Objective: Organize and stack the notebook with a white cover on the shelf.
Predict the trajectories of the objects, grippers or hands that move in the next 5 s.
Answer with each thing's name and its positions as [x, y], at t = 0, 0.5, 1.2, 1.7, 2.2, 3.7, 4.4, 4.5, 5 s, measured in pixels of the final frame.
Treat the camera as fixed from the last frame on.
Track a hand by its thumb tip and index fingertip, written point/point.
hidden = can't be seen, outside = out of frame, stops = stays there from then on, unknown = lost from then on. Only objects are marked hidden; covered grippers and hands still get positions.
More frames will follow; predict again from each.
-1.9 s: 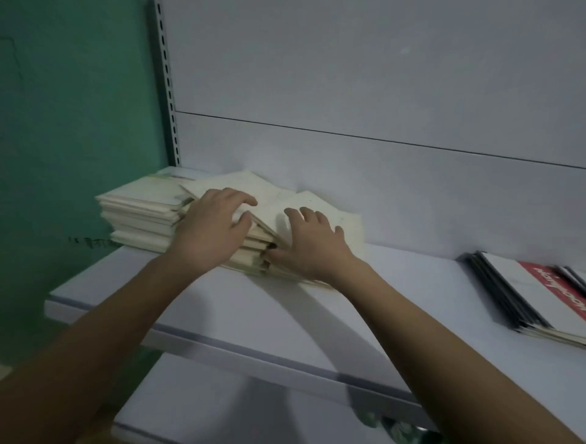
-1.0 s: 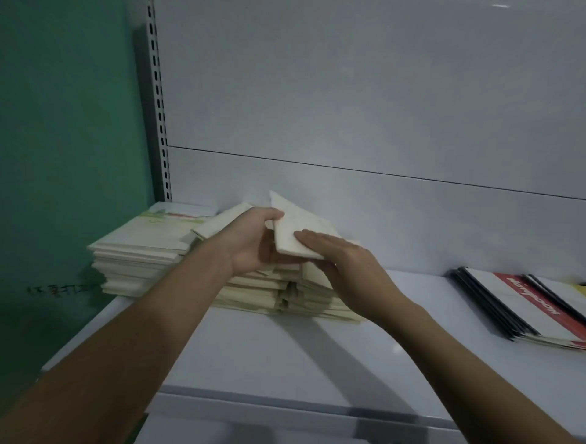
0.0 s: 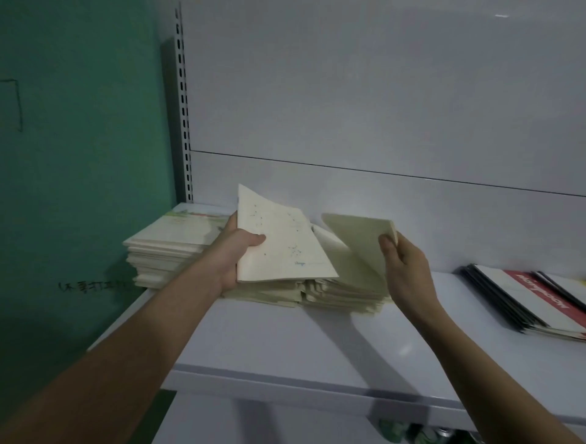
cream-white notebook: [279, 240] [273, 223] [232, 210] [255, 210] [316, 214] hidden hidden hidden hidden
cream-white notebook: [362, 240] [346, 246] [300, 225] [313, 232] [344, 211] hidden hidden hidden hidden
cream-white notebook: [343, 264] [343, 264] [343, 264] [360, 218] [364, 244] [441, 293] [450, 292] stops
left hand: [264, 238]/[257, 210] [301, 229]/[293, 218] [260, 224]/[250, 213] [280, 225]/[274, 212] [357, 241]/[340, 220] [453, 300]/[429, 267] [457, 326]/[444, 284] [456, 325]/[444, 285] [477, 304]/[455, 282]
right hand: [384, 235]/[372, 250] [309, 273]/[301, 248] [335, 294]/[341, 268] [391, 225]/[376, 221] [398, 252]/[384, 239] [471, 300]/[471, 287] [470, 301]/[467, 291] [470, 302]/[466, 291] [478, 293]/[473, 280]

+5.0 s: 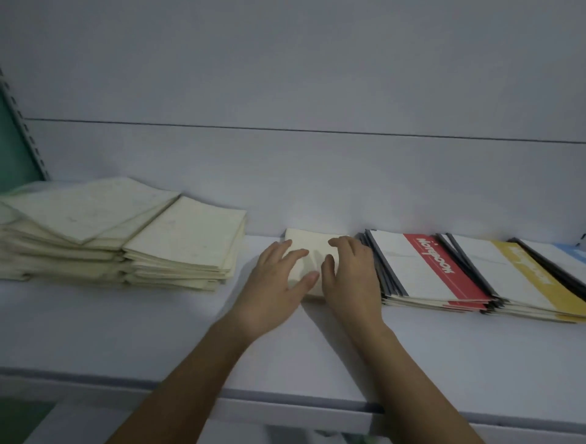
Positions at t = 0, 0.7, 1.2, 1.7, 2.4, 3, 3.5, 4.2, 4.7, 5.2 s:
cream-white notebook: [190, 233] [190, 233] [138, 192] [113, 204] [145, 211] [49, 174] [26, 156] [50, 180] [129, 194] hidden
cream-white notebook: hidden hidden hidden [150, 224] [128, 172] [67, 197] [42, 189] [14, 173] [106, 195] [271, 226]
cream-white notebook: hidden hidden hidden hidden hidden [155, 222] [164, 230] [40, 197] [171, 227] [321, 250]
left hand: [316, 272]/[307, 248] [104, 217]/[115, 215] [83, 153]/[119, 184] [48, 193]/[57, 174] [72, 191]/[86, 172] [34, 190]/[49, 177] [4, 176]/[11, 155] [16, 176]/[57, 187] [119, 225]/[139, 215] [286, 260]/[290, 233]
right hand: [330, 259]/[330, 244] [92, 294]/[164, 236] [106, 209]/[82, 180] [97, 284]/[172, 228] [142, 181]/[132, 166] [126, 246]/[164, 219] [163, 257]/[157, 247] outside [177, 248]/[189, 249] [342, 262]/[349, 242]

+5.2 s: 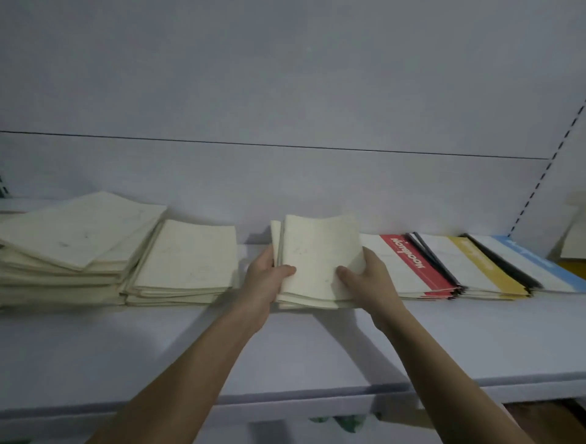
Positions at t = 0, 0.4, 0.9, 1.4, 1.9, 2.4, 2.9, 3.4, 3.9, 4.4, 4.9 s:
cream-white notebook: [320, 258] [313, 262] [308, 262] [309, 262] [316, 261] stops
cream-white notebook: [190, 256] [190, 256] [190, 256] [190, 256] [190, 256] [178, 276] [156, 246] [80, 247] [127, 253] [14, 215] outside
cream-white notebook: hidden hidden hidden hidden hidden hidden hidden [187, 259] [155, 240] [88, 248] [69, 251]
left hand: [293, 270]/[295, 246] [314, 281]/[285, 251] [309, 304]/[288, 253] [313, 301]/[289, 253] [116, 328]/[123, 319] [117, 278]/[155, 289] [88, 254]/[102, 214] [32, 258]/[19, 212] [83, 248]/[81, 216] [40, 245]/[29, 211] [21, 247]/[19, 216]
right hand: [343, 269]/[346, 250] [328, 268]/[339, 250] [327, 267]/[331, 248] [329, 268]/[335, 244] [135, 308]/[167, 256] [170, 318]/[154, 288] [176, 337]/[208, 254] [165, 313]/[169, 268] [165, 263]/[147, 228] [157, 249]/[170, 234] [173, 303]/[168, 281]

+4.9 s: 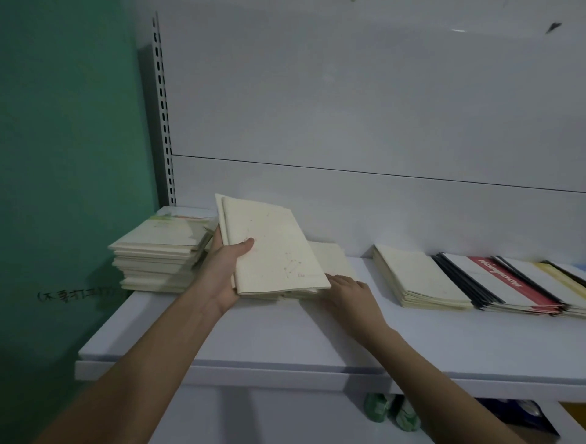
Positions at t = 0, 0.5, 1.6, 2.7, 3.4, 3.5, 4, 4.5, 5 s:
cream-white notebook: [221, 218] [211, 221] [366, 239] hidden hidden hidden hidden hidden hidden
cream-white notebook: [270, 247] [262, 252] [383, 241] hidden hidden hidden hidden hidden hidden
cream-white notebook: [330, 261] [323, 254] [417, 264] [419, 267] [431, 271] stops
cream-white notebook: hidden hidden [323, 264] [323, 264] [323, 264] [323, 264] [326, 276] [343, 279] [300, 246]
left hand: [256, 240]/[248, 218] [247, 245]/[239, 222] [406, 261]/[384, 252] [437, 296]/[411, 257] [327, 294]/[333, 294] [300, 300]/[305, 299] [297, 297]/[303, 303] [344, 289]/[341, 262] [292, 246]/[284, 210]
right hand: [324, 297]/[316, 279] [335, 274]/[330, 264] [454, 281]/[443, 273] [431, 279]/[437, 279] [370, 279]/[365, 264] [336, 291]/[336, 266] [329, 310]/[329, 296] [357, 334]/[345, 295] [330, 295]/[334, 267]

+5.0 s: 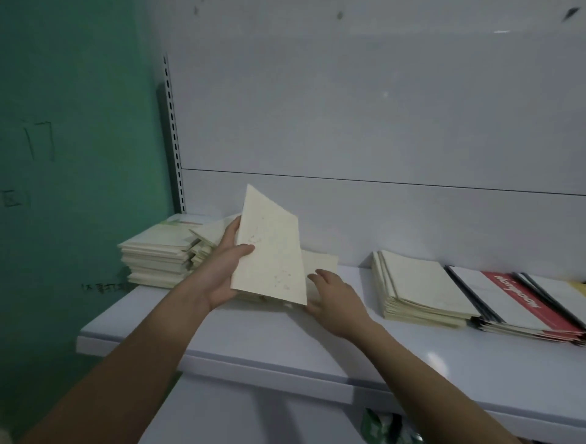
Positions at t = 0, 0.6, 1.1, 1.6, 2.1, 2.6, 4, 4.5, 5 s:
cream-white notebook: [271, 249] [250, 251] [273, 261] [220, 227] [197, 226] [204, 224] [379, 242] hidden hidden
cream-white notebook: [320, 267] [310, 265] [300, 239] [260, 254] [234, 255] [237, 253] [396, 243] [405, 256] hidden
cream-white notebook: hidden hidden hidden hidden [306, 269] [316, 254] [430, 268] [429, 276] [426, 275]
left hand: [254, 248]/[251, 214] [246, 272]/[243, 240] [267, 241]/[275, 238] [250, 255]/[250, 245] [221, 253]/[224, 240] [226, 252]/[232, 243] [407, 267]/[381, 248] [413, 268]/[391, 251] [422, 306]/[405, 261]
right hand: [298, 298]/[309, 272] [329, 284]/[314, 276] [328, 270]/[301, 241] [307, 264]/[295, 257] [278, 307]/[292, 281] [333, 258]/[327, 263] [459, 281]/[462, 268] [448, 288]/[448, 285] [449, 285]/[439, 286]

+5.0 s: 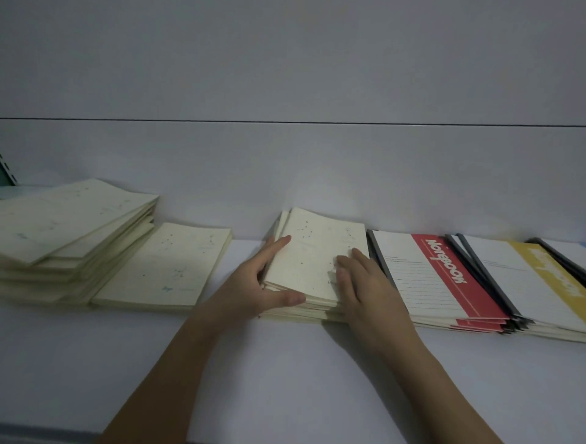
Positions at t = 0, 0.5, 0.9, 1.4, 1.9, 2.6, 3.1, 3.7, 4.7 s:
cream-white notebook: [168, 265] [168, 265] [168, 265] [165, 260] [166, 249] [58, 226] [110, 256] outside [18, 189]
cream-white notebook: hidden hidden hidden outside outside outside [18, 212] outside outside
cream-white notebook: hidden hidden hidden hidden hidden hidden hidden [103, 306] [108, 253]
left hand: [304, 301]/[292, 237] [285, 305]/[269, 246] [97, 314]/[99, 311] [65, 284]/[99, 296] [93, 270]/[113, 234] outside [37, 270]/[56, 231] outside outside/[13, 209]
right hand: [342, 268]/[336, 267] [343, 265]/[333, 256] [115, 313]/[149, 271] [148, 298]/[152, 275] [174, 289]/[173, 276] [118, 289]/[138, 275] [151, 214]/[156, 220] [131, 225]/[132, 221] [163, 224]/[148, 230]

